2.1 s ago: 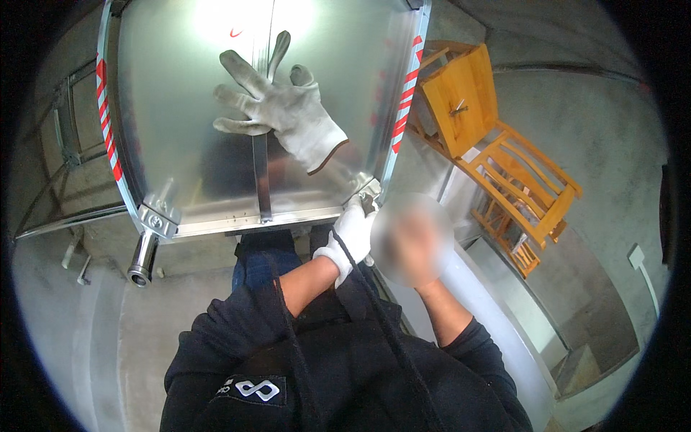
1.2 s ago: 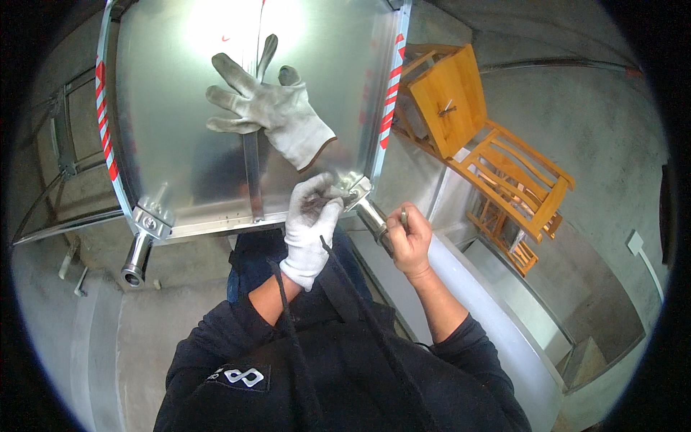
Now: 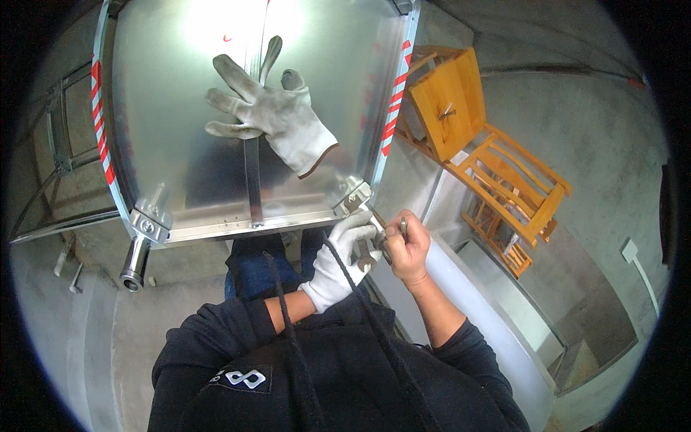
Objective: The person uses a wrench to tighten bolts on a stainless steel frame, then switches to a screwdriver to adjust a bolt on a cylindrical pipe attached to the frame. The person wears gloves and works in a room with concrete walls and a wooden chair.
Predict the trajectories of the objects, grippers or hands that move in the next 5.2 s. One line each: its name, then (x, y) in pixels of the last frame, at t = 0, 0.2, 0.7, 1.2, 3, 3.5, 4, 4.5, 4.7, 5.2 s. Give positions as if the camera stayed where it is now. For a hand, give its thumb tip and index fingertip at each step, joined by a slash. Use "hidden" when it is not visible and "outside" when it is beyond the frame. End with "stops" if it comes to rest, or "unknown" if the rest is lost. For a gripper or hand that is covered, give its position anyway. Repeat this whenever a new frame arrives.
long dark open-end wrench: (367, 248) (371, 248) (333, 216) (338, 222) (370, 215) (396, 218) (384, 212) (382, 212) (384, 207) (381, 197)
small silver open-end wrench: (403, 229) (402, 228) (400, 230) (399, 231) hidden (419, 216) hidden hidden hidden (409, 202)
left hand: (374, 256)/(372, 233) (374, 252)/(374, 229) (338, 255)/(349, 236) (343, 263)/(350, 236) (374, 242)/(369, 205) (344, 201)/(352, 189) stops
right hand: (391, 231)/(393, 230) (391, 231)/(393, 230) (392, 233)/(391, 232) (390, 235)/(390, 233) (380, 227)/(386, 216) (420, 234)/(421, 223) (409, 223)/(408, 217) (401, 224)/(403, 219) (401, 219)/(408, 212) (413, 204)/(413, 198)

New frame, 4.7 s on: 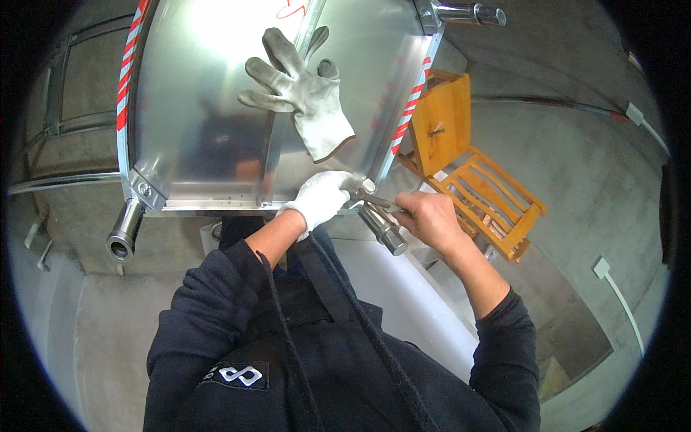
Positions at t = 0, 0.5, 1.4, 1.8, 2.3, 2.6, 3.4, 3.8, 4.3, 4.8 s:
long dark open-end wrench: (384, 203) (381, 194) (384, 208) (433, 191) (375, 195) (397, 200) (379, 215) stops
small silver open-end wrench: hidden (407, 200) (435, 188) (451, 181) (400, 219) (416, 211) (387, 232) (381, 231) (389, 239) (375, 250)
left hand: (347, 195)/(356, 184) (348, 196)/(353, 183) (353, 201)/(358, 188) (377, 215)/(373, 208) (394, 222)/(395, 219) (335, 178)/(334, 164) (349, 192)/(358, 180) (347, 198)/(359, 184) (350, 201)/(362, 186) (351, 193)/(367, 188)
right hand: (400, 215)/(406, 209) (411, 203)/(412, 197) (395, 218)/(404, 215) (432, 179)/(416, 180) (401, 228)/(399, 205) (420, 220)/(418, 205) (390, 237)/(400, 230) (387, 231)/(394, 225) (393, 238)/(394, 225) (386, 242)/(390, 236)

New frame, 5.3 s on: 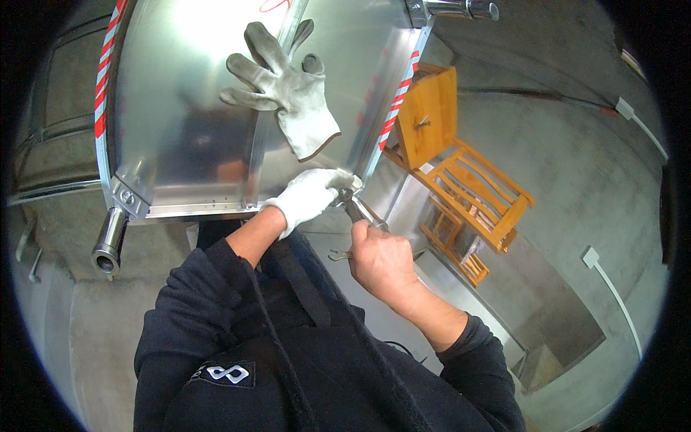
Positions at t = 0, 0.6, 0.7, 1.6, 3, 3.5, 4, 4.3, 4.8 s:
long dark open-end wrench: (355, 215) (353, 216) (352, 216) (372, 209) (375, 196) (369, 203) (352, 210) stops
small silver open-end wrench: (344, 255) (340, 260) (340, 259) (382, 228) (401, 209) (378, 227) (343, 243) (343, 247) (336, 239)
right hand: (363, 243)/(366, 229) (354, 252)/(363, 233) (357, 248)/(362, 230) (391, 227)/(390, 219) (405, 210)/(399, 199) (389, 223)/(389, 214) (363, 237)/(362, 216) (363, 242)/(365, 221) (354, 241)/(356, 219)

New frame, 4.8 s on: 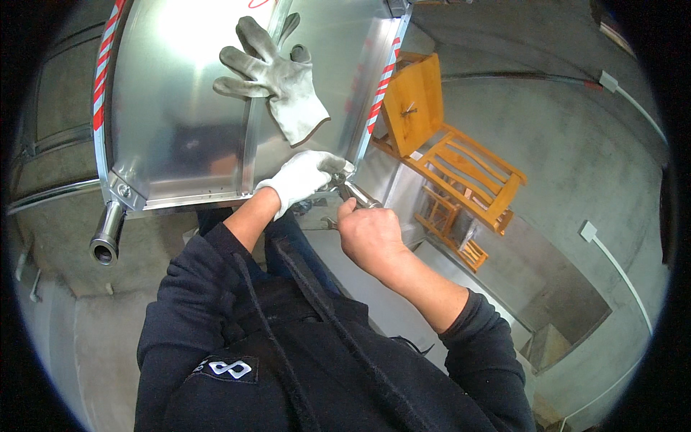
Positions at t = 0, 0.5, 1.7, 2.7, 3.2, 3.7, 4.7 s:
long dark open-end wrench: (345, 195) (346, 195) (360, 184) (406, 241) (396, 260) (382, 262) (375, 187)
small silver open-end wrench: (334, 225) (337, 226) (373, 192) (450, 234) (437, 234) (422, 228) (392, 196)
left hand: (327, 178)/(349, 170) (326, 178)/(349, 169) (332, 176)/(344, 167) (385, 268)/(379, 239) (390, 285)/(380, 257) (380, 286)/(375, 260) (317, 177)/(314, 160)
right hand: (352, 225)/(352, 203) (356, 226)/(354, 205) (377, 201)/(380, 192) (448, 214)/(434, 219) (437, 213)/(421, 218) (420, 209)/(401, 215) (394, 205)/(401, 201)

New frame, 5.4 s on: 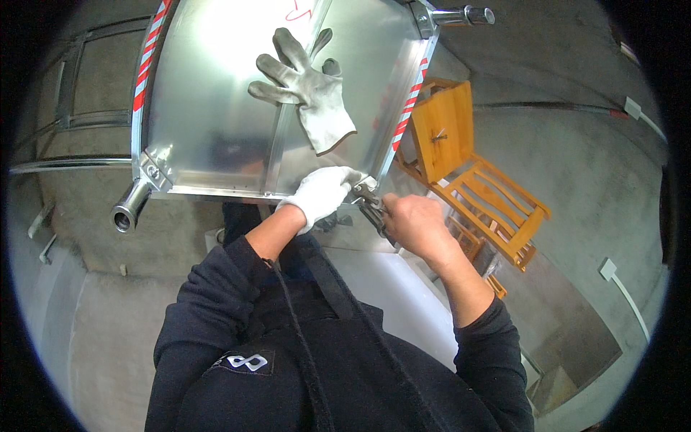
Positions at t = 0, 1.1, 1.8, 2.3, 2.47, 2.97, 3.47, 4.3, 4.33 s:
long dark open-end wrench: (376, 201) (381, 192) (384, 189) (366, 202) (366, 201) (380, 186) (381, 190) (365, 204) (364, 204)
small silver open-end wrench: hidden (401, 195) (400, 192) (361, 228) (362, 227) (401, 180) (402, 191) hidden hidden
right hand: (390, 214)/(395, 212) (407, 200)/(403, 193) (407, 198)/(410, 194) (375, 223)/(377, 225) (377, 221)/(379, 222) (404, 187)/(402, 181) (404, 196)/(402, 191) (368, 229)/(372, 217) (368, 229)/(372, 217)

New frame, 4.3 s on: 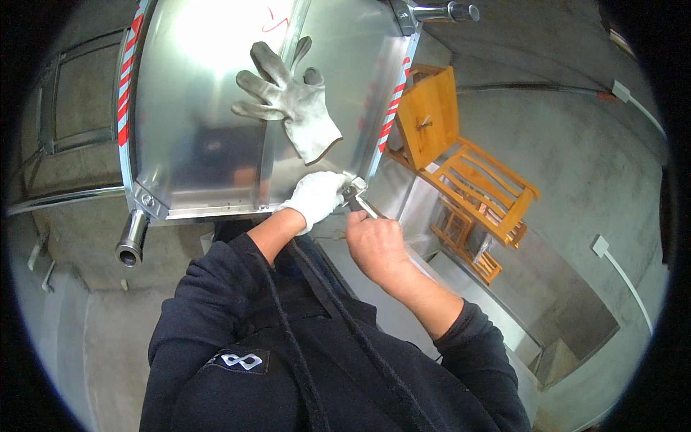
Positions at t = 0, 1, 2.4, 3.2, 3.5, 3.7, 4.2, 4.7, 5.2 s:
long dark open-end wrench: (355, 205) (357, 198) (369, 193) (368, 199) (357, 201) (350, 205) (354, 201) (366, 198) (365, 196)
right hand: (360, 229)/(363, 216) (369, 218)/(370, 214) (386, 202)/(386, 196) (390, 214)/(385, 208) (372, 223)/(371, 219) (352, 231)/(355, 221) (360, 229)/(363, 222) (380, 218)/(379, 208) (362, 204)/(368, 198)

